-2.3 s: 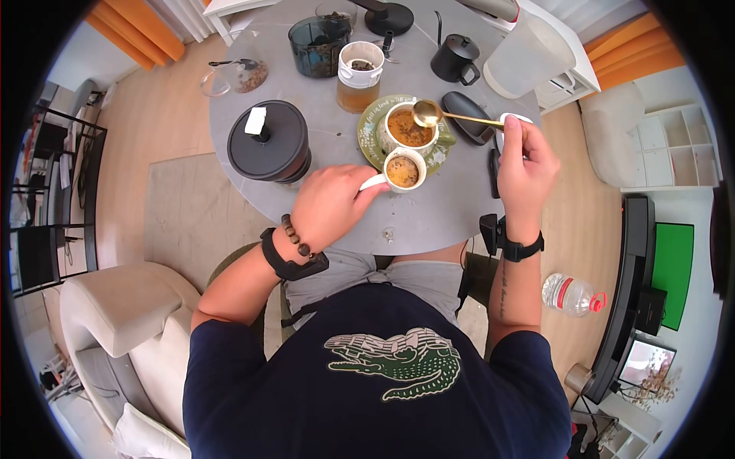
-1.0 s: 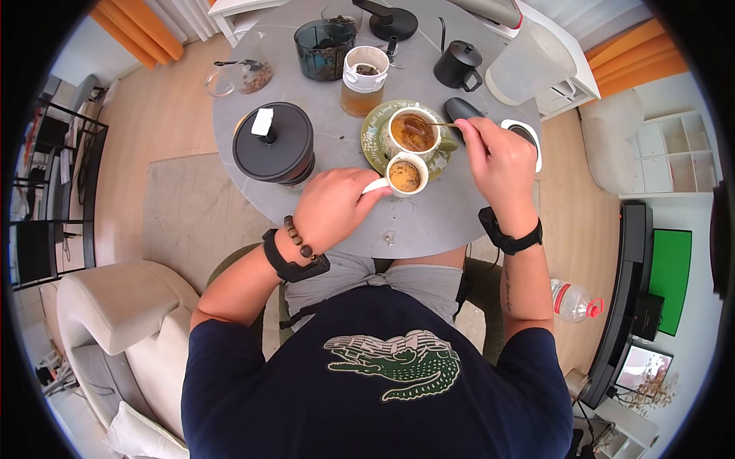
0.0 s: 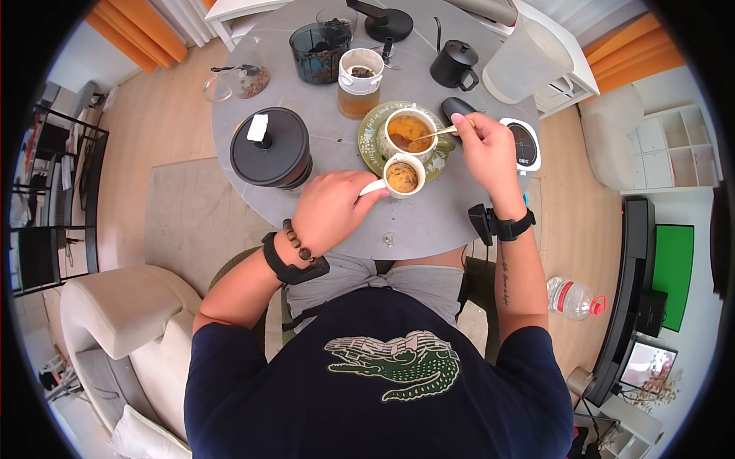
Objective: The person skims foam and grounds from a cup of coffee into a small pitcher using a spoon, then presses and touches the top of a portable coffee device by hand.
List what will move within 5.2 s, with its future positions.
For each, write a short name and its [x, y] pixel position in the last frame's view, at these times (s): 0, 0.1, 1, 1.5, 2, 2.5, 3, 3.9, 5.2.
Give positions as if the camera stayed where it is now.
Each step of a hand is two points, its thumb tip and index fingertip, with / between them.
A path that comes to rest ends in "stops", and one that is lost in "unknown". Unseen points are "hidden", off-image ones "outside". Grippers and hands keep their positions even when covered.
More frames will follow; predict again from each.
long gold spoon: [434, 134] [434, 135] [437, 133] [446, 148] [452, 149] [456, 122] [444, 125] [446, 116] [433, 133]
right hand: [454, 117]/[457, 130] [457, 117]/[459, 131] [476, 113]/[471, 136] [490, 129]/[485, 151] [495, 152]/[495, 155] [482, 125]/[487, 130] [460, 131]/[468, 132] [480, 113]/[480, 116] [468, 114]/[463, 133]

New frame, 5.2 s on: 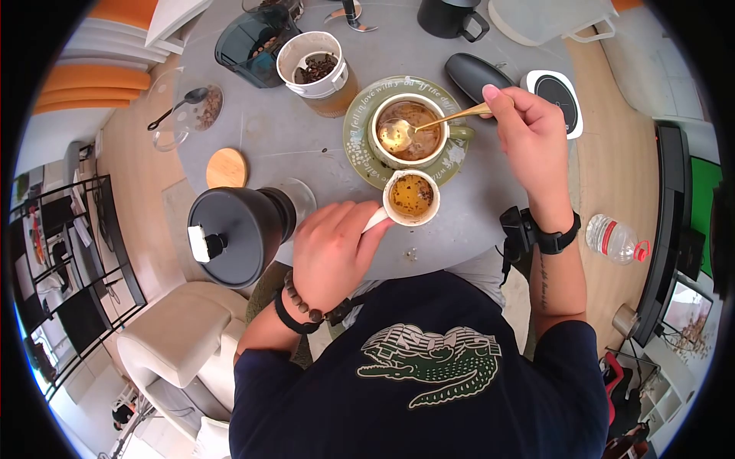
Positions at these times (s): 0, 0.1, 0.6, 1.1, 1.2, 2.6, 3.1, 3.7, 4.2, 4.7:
long gold spoon: [440, 122] [441, 122] [455, 116] [478, 165] [478, 169] [442, 120] [440, 133] [447, 132] [453, 129] [474, 157]
right hand: [485, 88]/[482, 113] [487, 89]/[483, 114] [504, 87]/[498, 114] [543, 137]/[533, 160] [538, 151]/[531, 168] [478, 112]/[483, 115] [481, 109]/[485, 128] [495, 107]/[493, 129] [503, 103]/[495, 126] [539, 128]/[523, 153]

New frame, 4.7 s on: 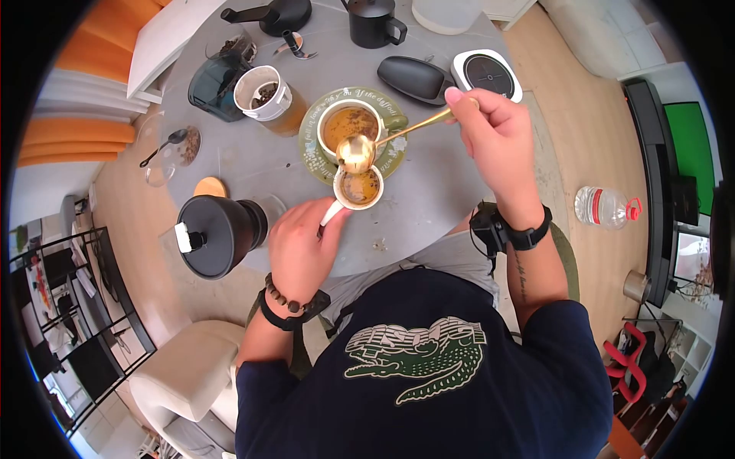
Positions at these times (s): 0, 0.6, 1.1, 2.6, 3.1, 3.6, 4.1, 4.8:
long gold spoon: [397, 134] [428, 193] [435, 226] [404, 215] stops
small white pitcher: [358, 187] [368, 199] [376, 219] stops
left hand: [345, 213]/[335, 206] [353, 224]/[347, 214] [360, 239]/[357, 227] [356, 241]/[345, 233] stops
right hand: [446, 91]/[444, 120] [446, 193]/[462, 197] [446, 232]/[463, 225] [434, 220]/[445, 214] [433, 223]/[444, 218] [437, 216]/[447, 215] stops

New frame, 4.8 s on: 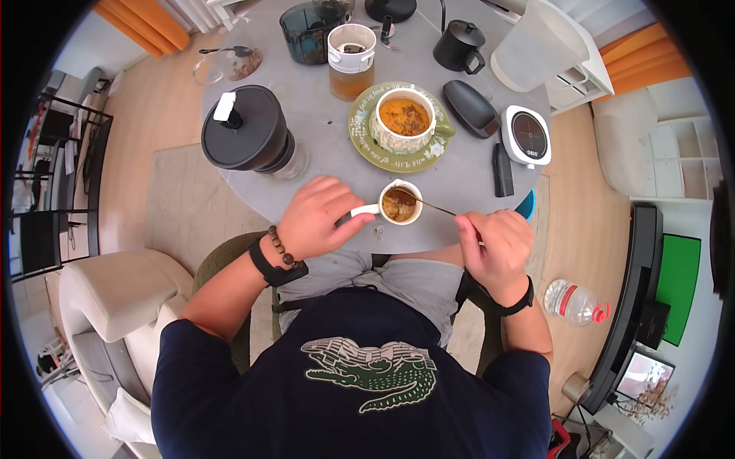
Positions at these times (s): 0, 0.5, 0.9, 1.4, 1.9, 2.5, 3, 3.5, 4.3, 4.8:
long gold spoon: [430, 205] [427, 212] [437, 211] [451, 214] [462, 220] [524, 202] [535, 183] [531, 171] [524, 163] [524, 163]
small white pitcher: [400, 203] [400, 203] [402, 203] [404, 205] [423, 204] [486, 193] [499, 182] [503, 174] [497, 172] [497, 172]
left hand: [367, 218]/[359, 211] [368, 218]/[358, 210] [370, 220]/[359, 209] [373, 218]/[361, 212] [389, 214]/[374, 211] [456, 200]/[434, 202] [477, 188]/[451, 189] [483, 182]/[455, 187] [484, 200]/[450, 182] [283, 146]/[213, 66]
right hand: [456, 218]/[467, 222] [457, 220]/[464, 226] [454, 216]/[463, 197] [484, 203]/[498, 185] [491, 219]/[491, 204] [562, 203]/[570, 182] [575, 209]/[584, 185] [575, 212]/[582, 183] [577, 211]/[581, 182] [558, 203]/[563, 174]

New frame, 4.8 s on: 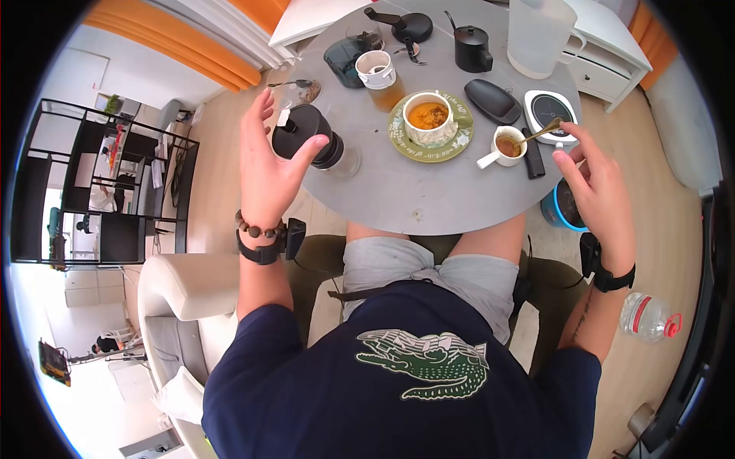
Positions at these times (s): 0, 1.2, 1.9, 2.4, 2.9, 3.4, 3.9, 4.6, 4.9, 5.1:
black portable coffee grinder: [311, 138] [378, 157] [367, 158] [366, 166] [365, 163] [371, 161] [372, 162] [367, 160] [373, 162] [378, 167]
left hand: [320, 135]/[270, 91] [404, 197]/[391, 156] [397, 194]/[368, 125] [396, 196]/[362, 122] [396, 197]/[359, 121] [398, 197]/[363, 123] [403, 193]/[364, 121] [400, 197]/[364, 124] [408, 192]/[366, 120] [403, 191]/[362, 121]
right hand: [557, 154]/[562, 129] [528, 167]/[529, 136] [345, 157]/[388, 145] [359, 165]/[353, 154] [361, 151]/[355, 134] [377, 128]/[373, 115] [368, 141]/[366, 127] [364, 147]/[378, 136] [365, 153]/[369, 140] [412, 159]/[380, 145]

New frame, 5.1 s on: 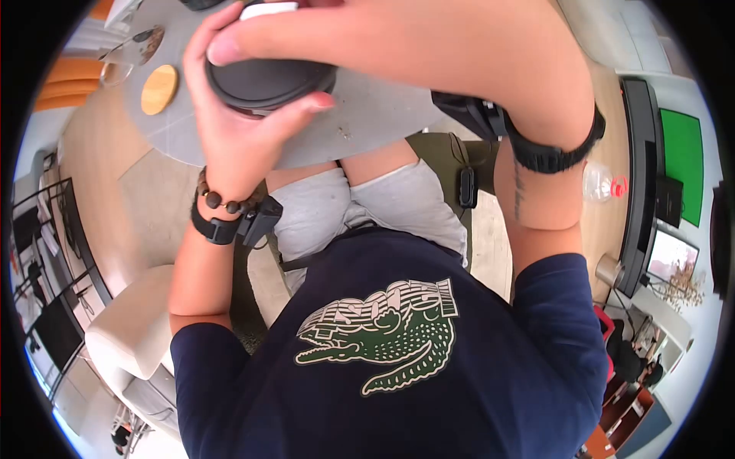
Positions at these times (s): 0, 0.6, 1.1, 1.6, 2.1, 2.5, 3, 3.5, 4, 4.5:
black portable coffee grinder: [270, 71] [257, 77] [243, 76] [272, 59] [277, 54] [277, 52] [275, 53] [271, 50] [271, 49] [267, 57]
left hand: [322, 100]/[222, 21] [301, 91]/[219, 26] [292, 90]/[208, 29] [311, 96]/[213, 26] [313, 97]/[222, 20] [314, 99]/[222, 20] [311, 94]/[222, 19] [328, 100]/[233, 12] [329, 101]/[235, 14] [324, 89]/[222, 8]
right hand: [339, 32]/[269, 20] [321, 41]/[253, 17] [314, 53]/[255, 36] [423, 29]/[425, 2] [472, 177]/[471, 166] [462, 163]/[458, 148] [468, 167]/[460, 150] [466, 165]/[463, 147] [474, 75]/[466, 51] [252, 21]/[242, 8]

